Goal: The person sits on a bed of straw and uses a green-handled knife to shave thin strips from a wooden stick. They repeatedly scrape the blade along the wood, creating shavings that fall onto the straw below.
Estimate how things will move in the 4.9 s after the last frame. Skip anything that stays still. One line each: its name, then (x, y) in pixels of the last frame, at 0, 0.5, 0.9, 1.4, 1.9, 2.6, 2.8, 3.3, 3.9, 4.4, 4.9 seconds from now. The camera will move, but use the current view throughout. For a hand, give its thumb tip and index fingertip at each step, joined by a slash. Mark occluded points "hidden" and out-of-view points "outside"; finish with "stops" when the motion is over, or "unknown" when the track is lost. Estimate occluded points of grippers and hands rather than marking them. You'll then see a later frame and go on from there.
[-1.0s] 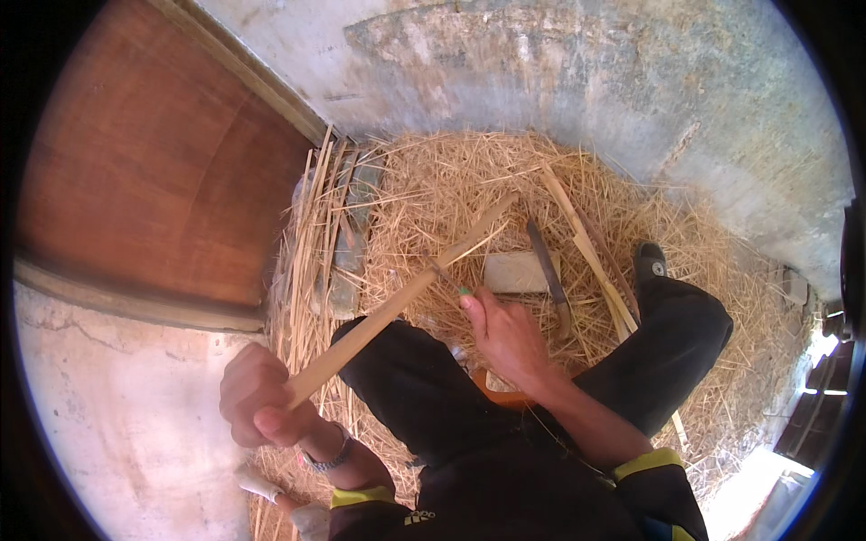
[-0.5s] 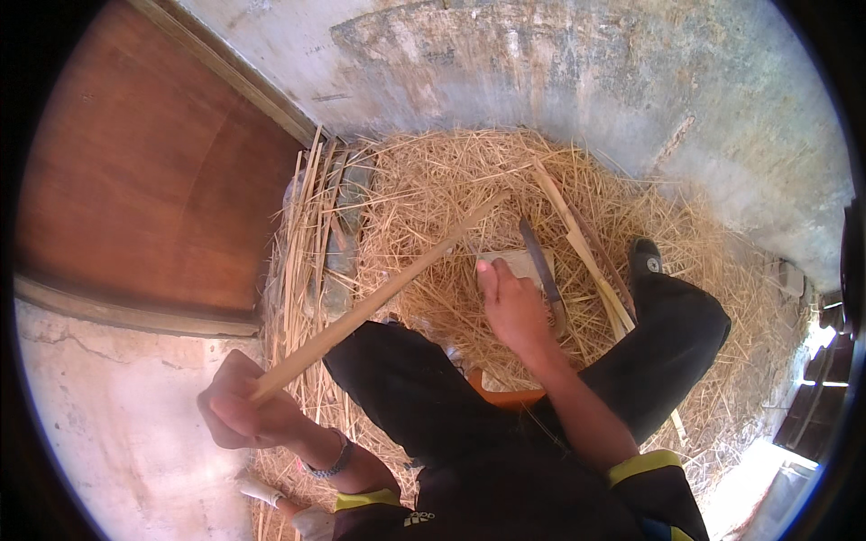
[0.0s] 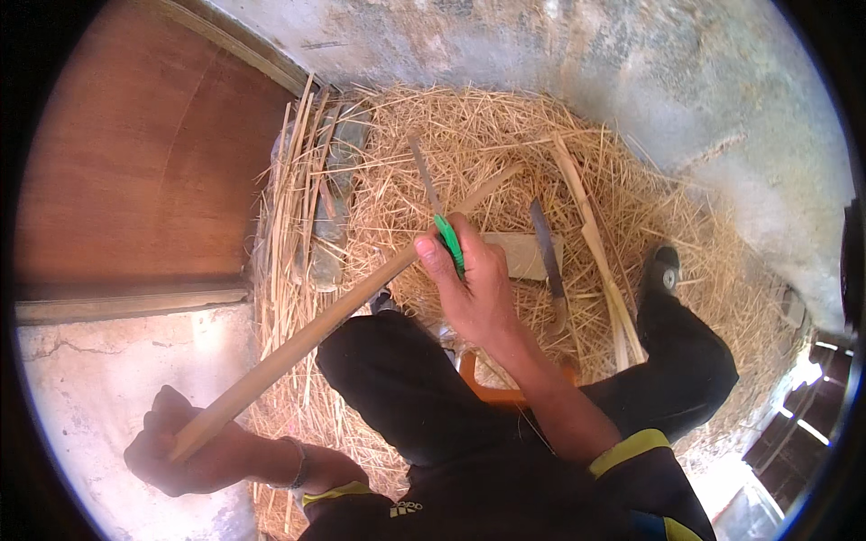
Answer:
long wooden stick: (338, 314) (329, 355) (367, 399) (371, 426) (408, 406) (394, 431) (399, 434) (399, 423) (386, 392) (371, 385) (364, 377)
green-handled knife: (440, 219) (401, 307) (389, 381) (403, 370) (417, 411) (412, 398) (412, 392) (404, 405) (461, 303) (528, 270) (452, 287)
left hand: (130, 443)/(170, 441) (174, 444)/(211, 448) (236, 497)/(263, 475) (264, 506)/(283, 476) (265, 525)/(284, 499) (292, 534)/(302, 505) (293, 534)/(303, 501) (276, 533)/(295, 494) (240, 510)/(271, 491) (210, 485)/(244, 466) (200, 478)/(241, 461)
right hand: (418, 246)/(435, 246) (399, 334)/(412, 321) (397, 408)/(427, 398) (407, 394)/(438, 388) (432, 438)/(445, 419) (422, 418)/(449, 403) (424, 409)/(448, 396) (423, 419)/(446, 400) (467, 326)/(487, 326) (522, 273)/(532, 282) (454, 303)/(472, 298)

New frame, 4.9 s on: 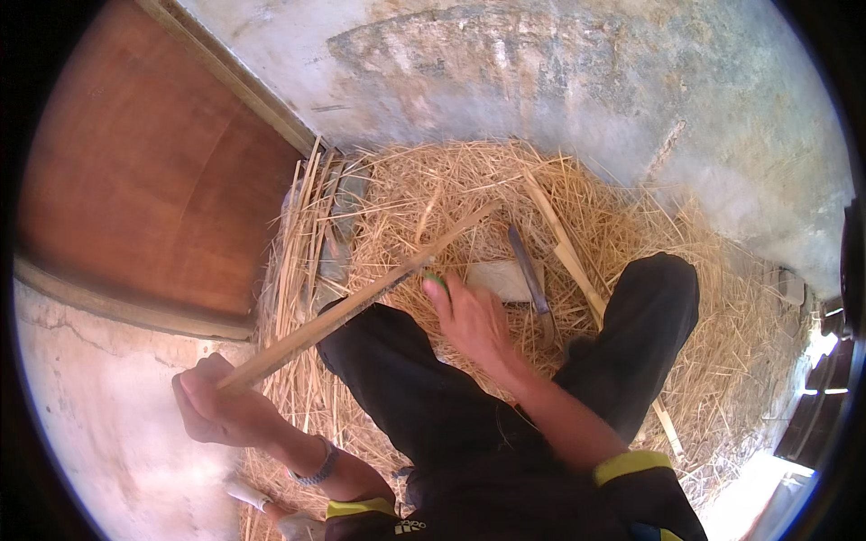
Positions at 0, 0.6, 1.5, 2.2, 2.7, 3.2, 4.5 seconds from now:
long wooden stick: (349, 307) (351, 293) (352, 288) (314, 366) (311, 368) (353, 352) (367, 371)
green-handled knife: (433, 277) (469, 230) hidden hidden hidden (476, 253) (400, 368)
left hand: (179, 373)/(224, 377) (179, 348)/(208, 368) (174, 362)/(207, 378) unknown
right hand: (434, 286)/(452, 291) (471, 236)/(490, 244) (529, 229)/(535, 230) (497, 284)/(504, 296) (509, 307)/(519, 318) (488, 269)/(489, 270) (405, 389)/(437, 381)

